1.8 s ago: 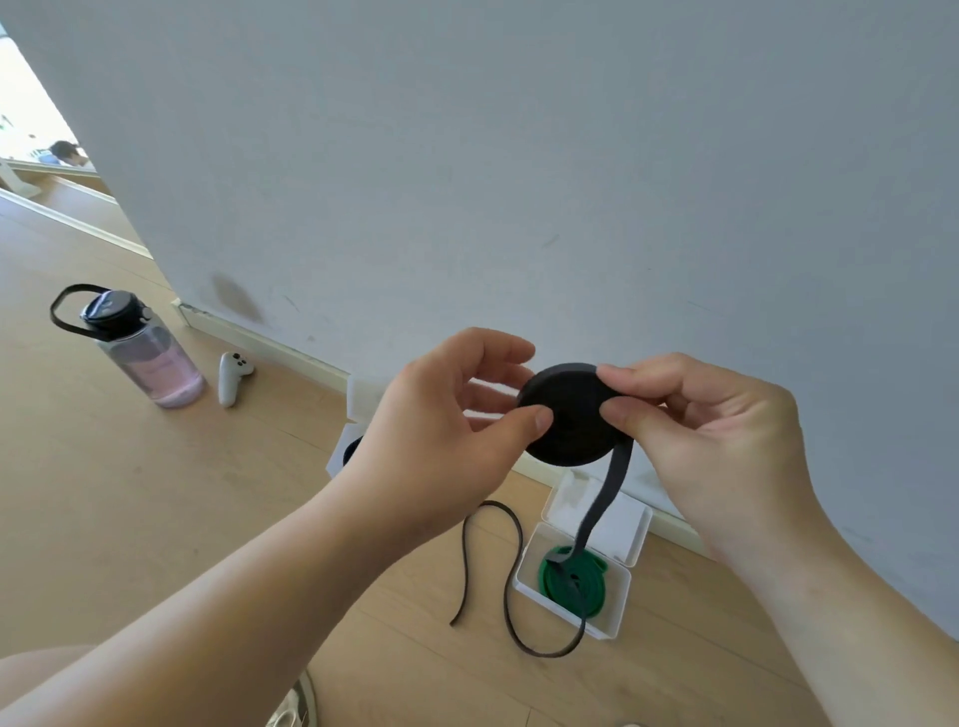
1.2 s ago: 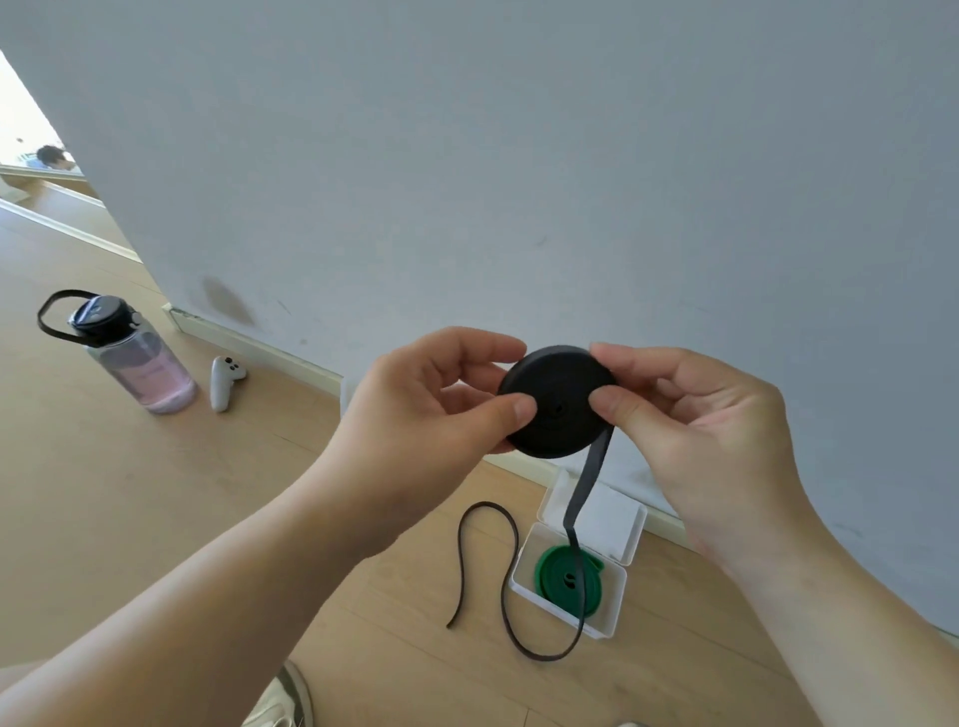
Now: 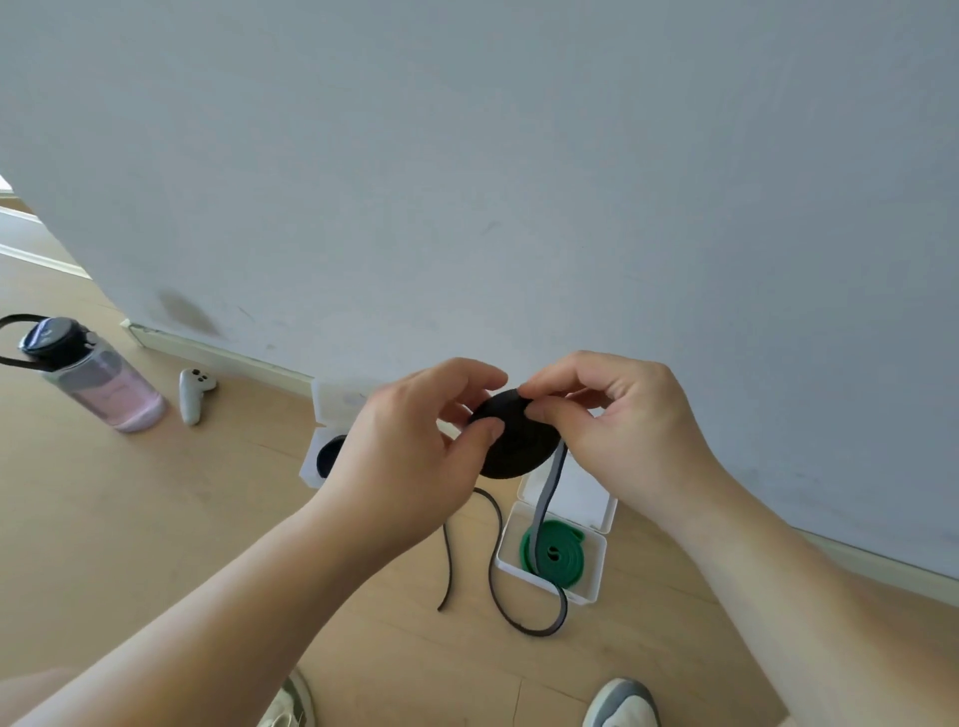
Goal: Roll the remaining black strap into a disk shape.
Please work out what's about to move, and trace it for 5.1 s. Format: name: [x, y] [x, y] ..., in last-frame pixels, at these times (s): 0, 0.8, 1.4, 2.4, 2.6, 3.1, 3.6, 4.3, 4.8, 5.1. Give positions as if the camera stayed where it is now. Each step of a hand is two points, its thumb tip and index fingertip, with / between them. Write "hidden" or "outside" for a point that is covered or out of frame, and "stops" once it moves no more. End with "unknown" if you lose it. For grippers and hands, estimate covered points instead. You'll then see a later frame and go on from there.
black strap: [515, 436] [518, 435] [506, 375] [501, 384] [503, 416] [500, 396] [496, 428] [500, 418] [498, 395] [496, 429]
left hand: [489, 421]/[503, 379] [494, 427]/[492, 404] [463, 369]/[463, 340] [462, 381]/[469, 350] [480, 401]/[498, 366] [468, 380]/[469, 355] [471, 416]/[489, 385] [465, 401]/[488, 372] [457, 384]/[461, 360] [472, 416]/[492, 392]
right hand: [538, 403]/[521, 395] [538, 407]/[518, 405] [545, 374]/[551, 343] [539, 367]/[540, 341] [532, 391]/[512, 380] [538, 378]/[528, 354] [523, 399]/[504, 396] [552, 380]/[512, 376] [541, 380]/[513, 350] [528, 403]/[496, 389]

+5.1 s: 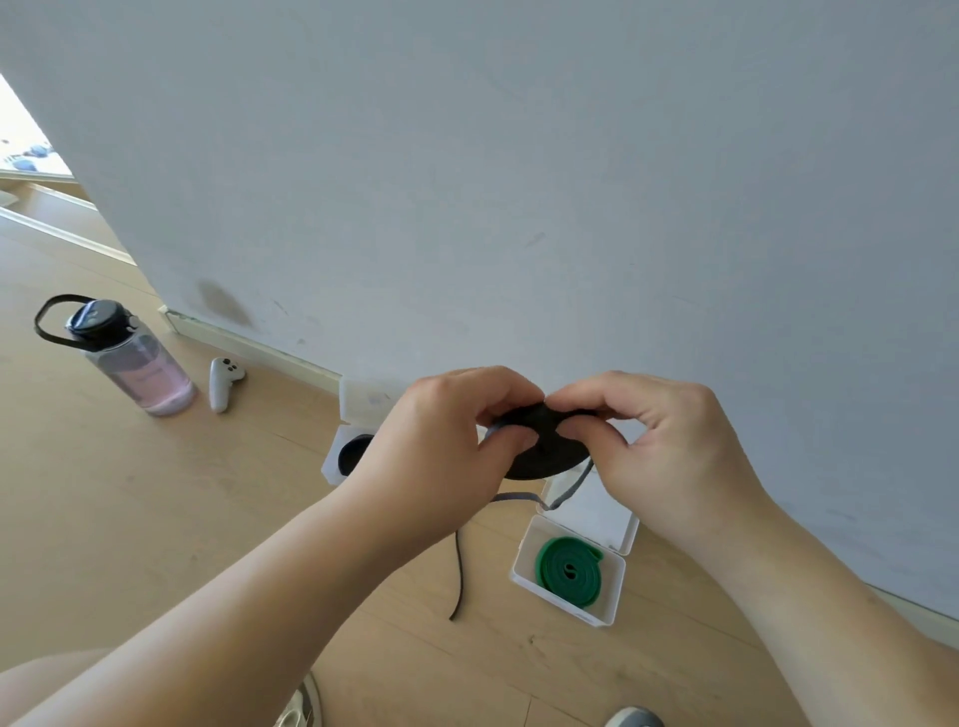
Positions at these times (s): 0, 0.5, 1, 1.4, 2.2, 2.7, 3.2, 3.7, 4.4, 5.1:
black strap: [544, 444] [556, 395] [546, 403] [557, 414] [555, 433] [550, 392] [560, 403] [554, 441] [548, 426] [542, 448]
left hand: [519, 428]/[543, 406] [520, 398]/[515, 367] [504, 399]/[515, 376] [528, 422]/[530, 366] [534, 426]/[553, 383] [504, 406]/[498, 376] [517, 411]/[509, 387] [526, 433]/[544, 384] [518, 413]/[531, 367] [511, 419]/[543, 386]
right hand: [576, 419]/[548, 403] [602, 381]/[586, 347] [583, 395]/[586, 361] [605, 388]/[574, 385] [591, 410]/[562, 396] [601, 384]/[597, 340] [606, 385]/[602, 357] [587, 415]/[561, 408] [596, 396]/[561, 388] [575, 406]/[547, 395]

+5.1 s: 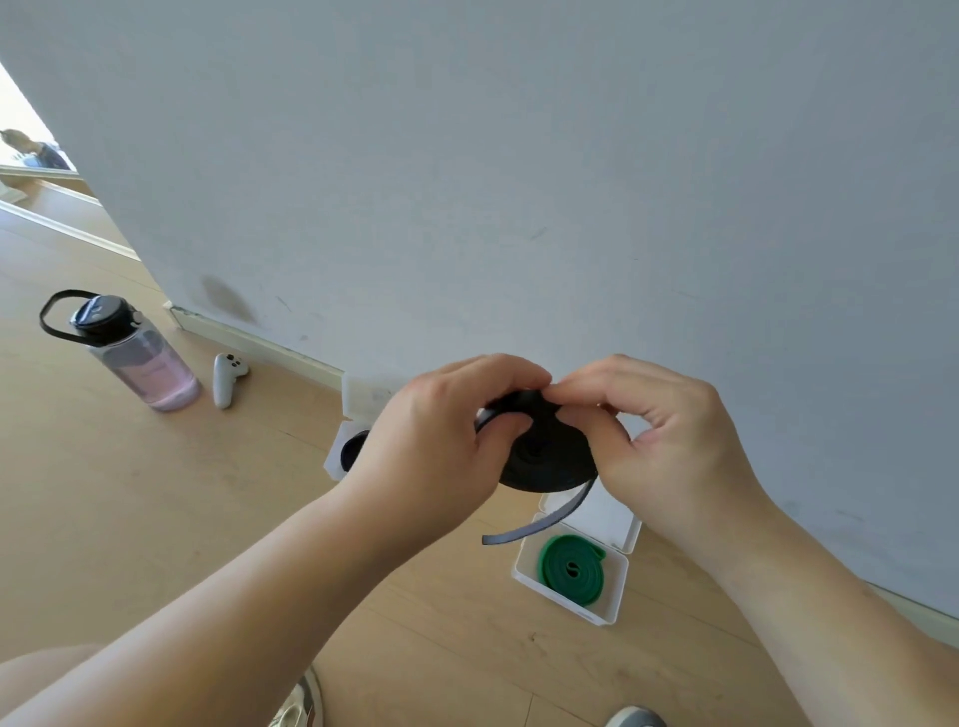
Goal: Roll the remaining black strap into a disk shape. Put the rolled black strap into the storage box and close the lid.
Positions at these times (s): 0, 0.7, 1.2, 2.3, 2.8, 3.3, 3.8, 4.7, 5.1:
black strap: [542, 445] [545, 396] [543, 402] [548, 427] [555, 400] [550, 440] [527, 374] [501, 424] [404, 403]
left hand: [511, 416]/[543, 382] [499, 383]/[503, 353] [505, 382]/[515, 341] [527, 406]/[536, 361] [512, 379]/[505, 356] [530, 412]/[549, 360] [480, 352]/[483, 310] [476, 386]/[487, 350] [382, 374]/[391, 349]
right hand: [577, 403]/[548, 391] [595, 382]/[594, 352] [595, 386]/[593, 351] [593, 389]/[564, 389] [611, 374]/[605, 335] [583, 402]/[564, 379] [591, 385]/[595, 344] [544, 394]/[550, 368] [435, 379]/[435, 362]

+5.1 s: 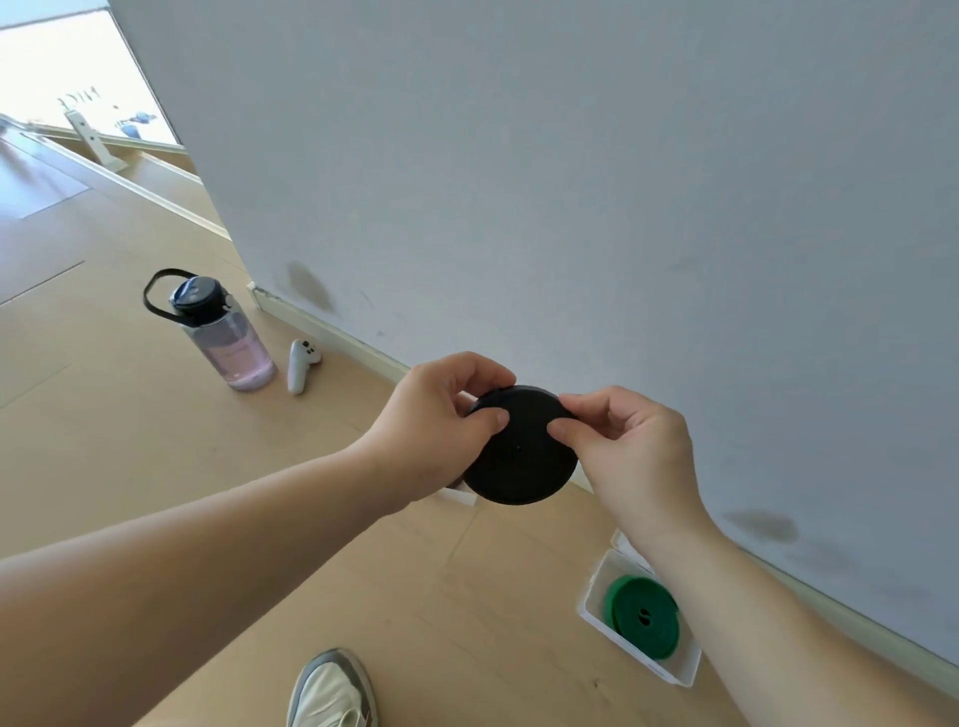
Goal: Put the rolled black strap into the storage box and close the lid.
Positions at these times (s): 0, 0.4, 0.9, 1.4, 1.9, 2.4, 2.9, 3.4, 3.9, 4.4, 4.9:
black strap: [520, 445] [428, 426] [440, 454] [440, 471] [441, 456] [444, 466] [441, 481] [443, 499] [441, 518] [443, 519] [455, 514]
translucent storage box with labeled lid: [457, 493] [457, 493] [457, 493] [457, 493] [457, 493] [457, 493] [419, 421] [423, 442] [421, 457] stops
left hand: [499, 411]/[512, 384] [404, 413]/[412, 401] [418, 450]/[428, 430] [411, 461]/[416, 451] [428, 477]/[428, 446] [416, 456]/[427, 445] [424, 467]/[435, 444] [435, 467]/[441, 465] [441, 477]/[436, 482] [440, 479]/[429, 491] [445, 477]/[447, 484]
right hand: [554, 421]/[558, 403] [451, 414]/[453, 410] [461, 440]/[459, 436] [456, 449]/[462, 448] [460, 436]/[464, 436] [459, 446]/[457, 443] [455, 463]/[449, 457] [460, 478]/[458, 475] [453, 494]/[453, 494] [461, 501]/[451, 494] [465, 488]/[463, 483]

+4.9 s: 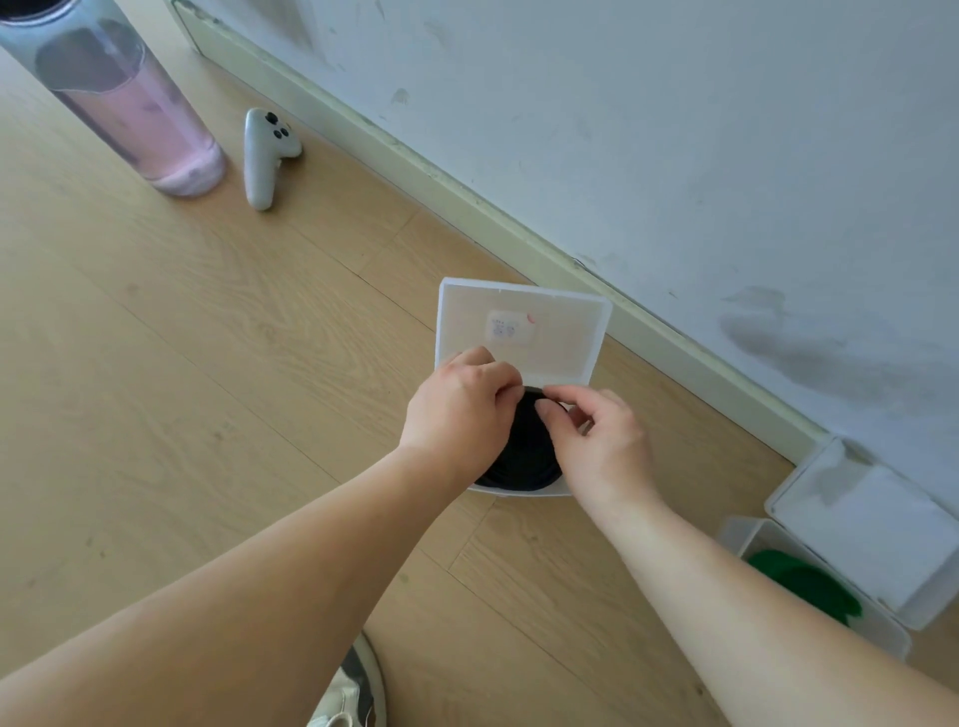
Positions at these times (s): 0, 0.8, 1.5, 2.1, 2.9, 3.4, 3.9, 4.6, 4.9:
black strap: [524, 447] [522, 450] [520, 449] [518, 452] [509, 465] [509, 465] hidden hidden hidden
translucent storage box with labeled lid: [521, 393] [525, 397] [525, 396] [517, 408] [512, 406] [493, 470] [494, 453] [515, 458] [514, 460]
left hand: [511, 381]/[512, 392] [518, 384]/[483, 384] [513, 382]/[480, 389] [486, 407]/[471, 419] [434, 379]/[418, 367] [426, 474]/[465, 416] [492, 483]/[493, 420] [501, 431]/[494, 396] [503, 437]/[478, 395]
right hand: [544, 402]/[540, 393] [542, 388]/[584, 409] [539, 388]/[568, 402] [526, 388]/[564, 401] [540, 370]/[616, 333] [508, 510]/[546, 446] [494, 487]/[525, 419] [524, 445]/[519, 394] [519, 450]/[517, 396]

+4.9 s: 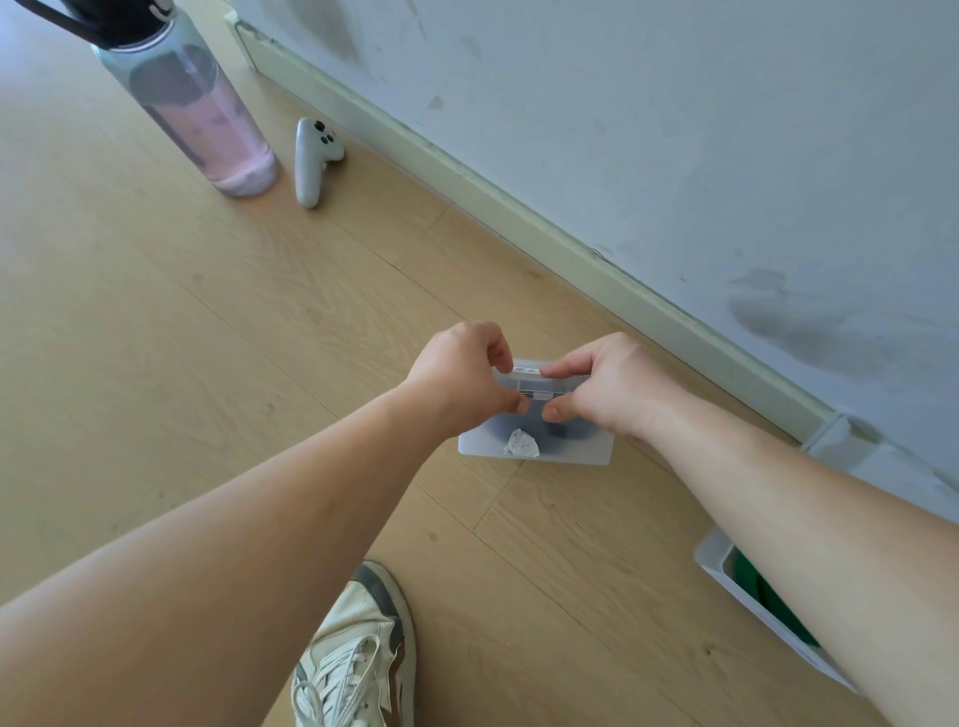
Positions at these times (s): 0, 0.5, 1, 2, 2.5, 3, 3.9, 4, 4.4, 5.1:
translucent storage box with labeled lid: [535, 415] [535, 405] [531, 402] [527, 408] [527, 407] [546, 410] [557, 412] [554, 417] [552, 404] [550, 387]
left hand: [525, 404]/[503, 367] [518, 381]/[500, 366] [476, 381]/[472, 338] [477, 406]/[466, 379] [476, 391]/[466, 377] [525, 399]/[529, 366] [522, 399]/[552, 369] [525, 410]/[555, 381] [544, 377]/[540, 367] [562, 390]/[531, 349]
right hand: [539, 417]/[539, 370] [544, 391]/[531, 354] [546, 387]/[535, 357] [544, 398]/[532, 368] [543, 395]/[530, 368] [558, 402]/[559, 372] [583, 421]/[581, 378] [575, 449]/[563, 382] [568, 423]/[563, 369] [580, 374]/[580, 357]

